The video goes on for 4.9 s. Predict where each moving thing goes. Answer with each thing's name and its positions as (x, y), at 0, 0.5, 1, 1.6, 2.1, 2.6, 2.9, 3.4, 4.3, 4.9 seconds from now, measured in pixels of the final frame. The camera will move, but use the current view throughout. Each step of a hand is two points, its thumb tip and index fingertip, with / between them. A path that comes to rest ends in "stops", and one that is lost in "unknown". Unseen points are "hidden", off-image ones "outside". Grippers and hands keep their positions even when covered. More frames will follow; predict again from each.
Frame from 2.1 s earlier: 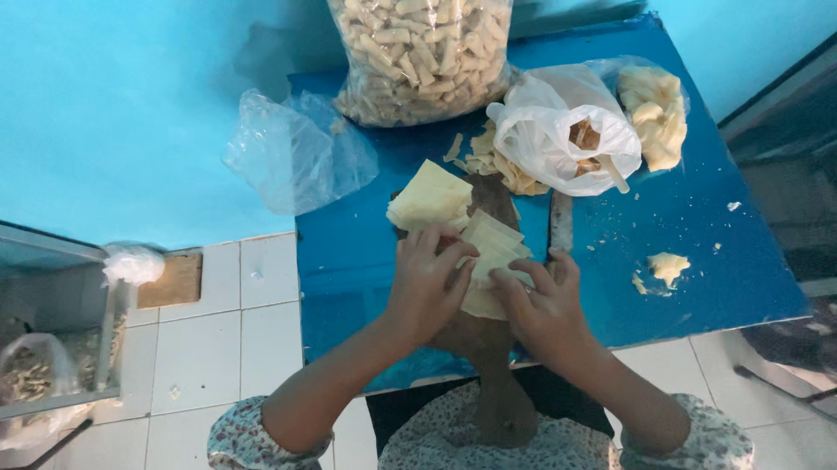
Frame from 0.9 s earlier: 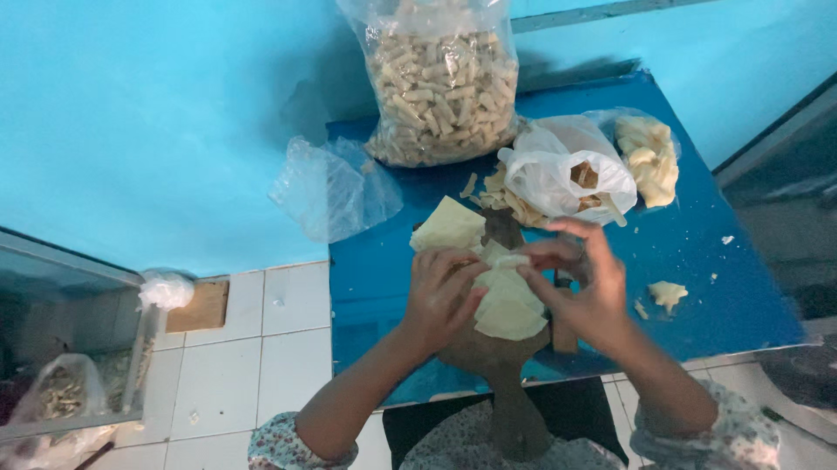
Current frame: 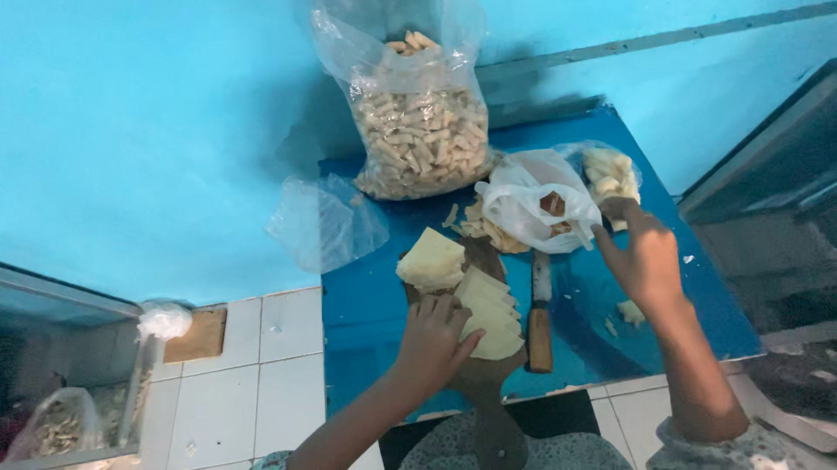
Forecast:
small white plastic spoon: hidden hidden (576, 210) (561, 198) (567, 199) (580, 199) (590, 211) (540, 315) (509, 362) (522, 348)
left hand: (479, 335)/(466, 315) (477, 358)/(451, 330) (481, 346)/(465, 322) (475, 356)/(464, 330) (473, 359)/(462, 331) (472, 361)/(460, 331) (470, 360)/(456, 328) (469, 372)/(445, 323) (461, 380)/(434, 333) (467, 375)/(448, 336)
right hand: (590, 226)/(604, 203) (576, 234)/(590, 209) (584, 197)/(598, 173) (572, 192)/(574, 162) (586, 187)/(594, 164) (595, 182)/(614, 162) (612, 189)/(635, 169) (571, 296)/(582, 273) (541, 371)/(541, 363) (558, 361)/(571, 355)

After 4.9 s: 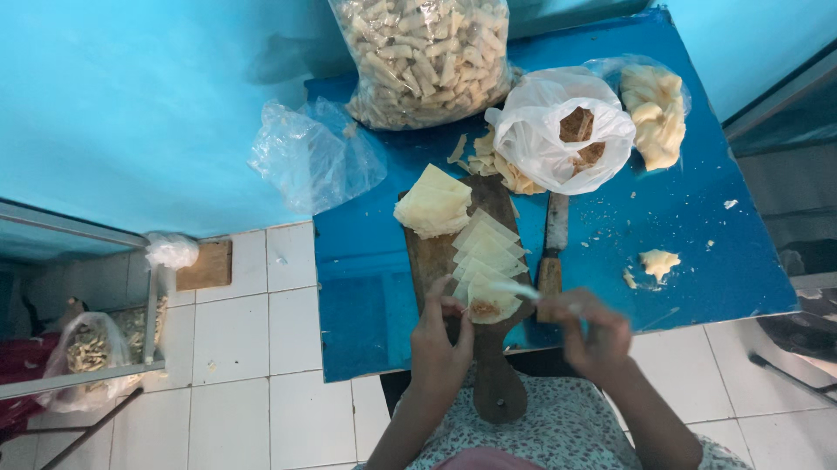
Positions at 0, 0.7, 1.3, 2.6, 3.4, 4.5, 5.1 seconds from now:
small white plastic spoon: (526, 291) (609, 158) (625, 159) (505, 308) (584, 221) (605, 170) (605, 170)
right hand: (563, 306)/(577, 301) (621, 158)/(637, 140) (669, 158)/(691, 151) (533, 342)/(531, 334) (622, 251)/(643, 249) (507, 315)/(520, 283) (495, 318)/(511, 297)

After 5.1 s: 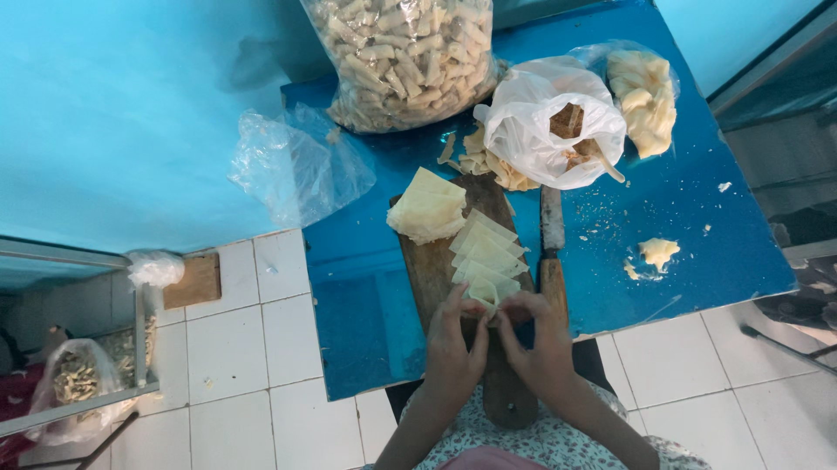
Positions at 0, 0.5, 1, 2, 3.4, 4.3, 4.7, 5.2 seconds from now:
small white plastic spoon: (603, 161) (603, 161) (603, 161) (603, 161) (603, 161) (603, 161) (603, 161) (604, 200)
left hand: (484, 321)/(464, 283) (486, 330)/(471, 294) (476, 339)/(489, 308) (477, 317)/(482, 307) stops
right hand: (501, 318)/(516, 297) (499, 327)/(511, 302) (505, 338)/(512, 291) (503, 315)/(500, 281) (499, 303)/(492, 272) (495, 312)/(487, 292) (599, 183)/(626, 160) (641, 207)/(677, 191)

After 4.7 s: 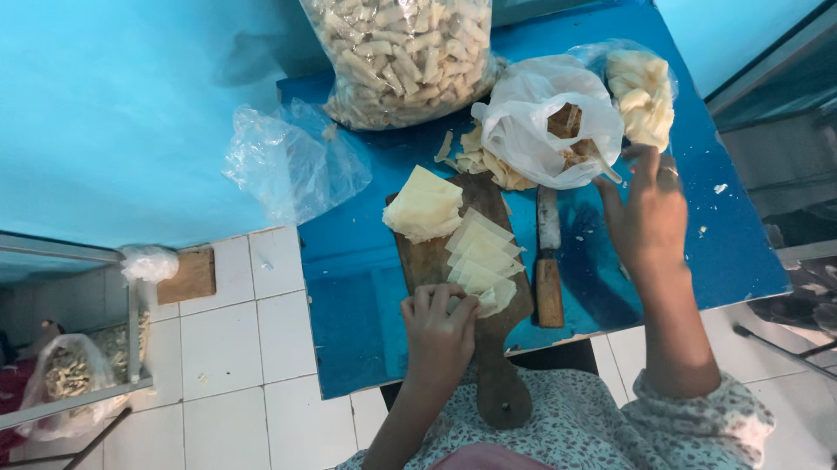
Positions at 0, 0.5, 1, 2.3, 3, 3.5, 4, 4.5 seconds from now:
small white plastic spoon: (600, 161) (602, 197) (506, 270) (502, 265) (620, 147) (599, 156) stops
right hand: (597, 180)/(624, 157) (638, 204)/(675, 188) (541, 267)/(557, 244) (526, 242)/(529, 211) (663, 150)/(695, 133) (496, 314)/(492, 295) (499, 307)/(480, 279) (496, 299)/(487, 271)

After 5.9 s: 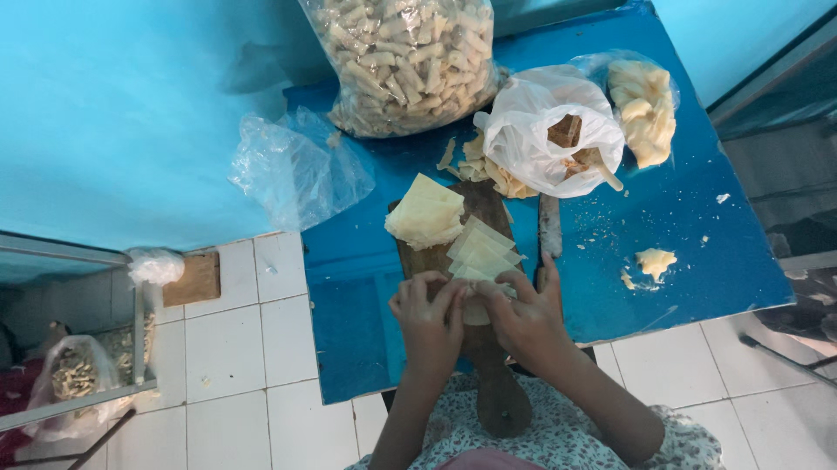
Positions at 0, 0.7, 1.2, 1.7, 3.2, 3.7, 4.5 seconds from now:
small white plastic spoon: (602, 168) (602, 168) (602, 168) (602, 168) (602, 168) (612, 151) (618, 166)
right hand: (490, 301)/(481, 284) (497, 281)/(493, 237) (488, 285)/(488, 254) (488, 27)/outside (534, 272)/(540, 242) (607, 147)/(624, 125) (656, 159)/(679, 140)

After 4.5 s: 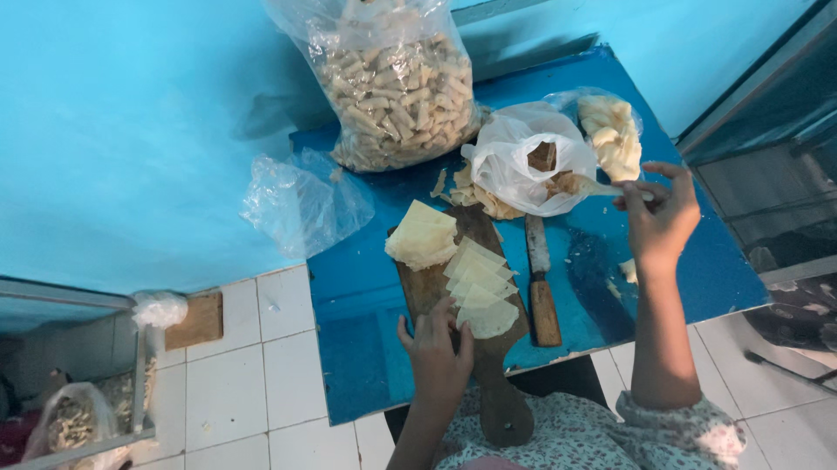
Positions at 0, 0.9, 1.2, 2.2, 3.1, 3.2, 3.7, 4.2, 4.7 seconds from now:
small white plastic spoon: (595, 188) (509, 321) (508, 322) (577, 190) stops
left hand: (466, 325)/(453, 300) (467, 330)/(455, 305) (466, 330)/(455, 306) (473, 330)/(467, 314) (479, 332)/(475, 307) (479, 332)/(475, 312) (480, 349)/(478, 330) (472, 337)/(477, 322) (469, 328)/(475, 320)
right hand: (628, 181)/(646, 163) (541, 334)/(533, 326) (544, 344)/(533, 335) (512, 327)/(516, 290) (496, 336)/(502, 313) (494, 338)/(501, 316) (503, 346)/(503, 315) (497, 336)/(490, 316) (499, 324)/(486, 290)

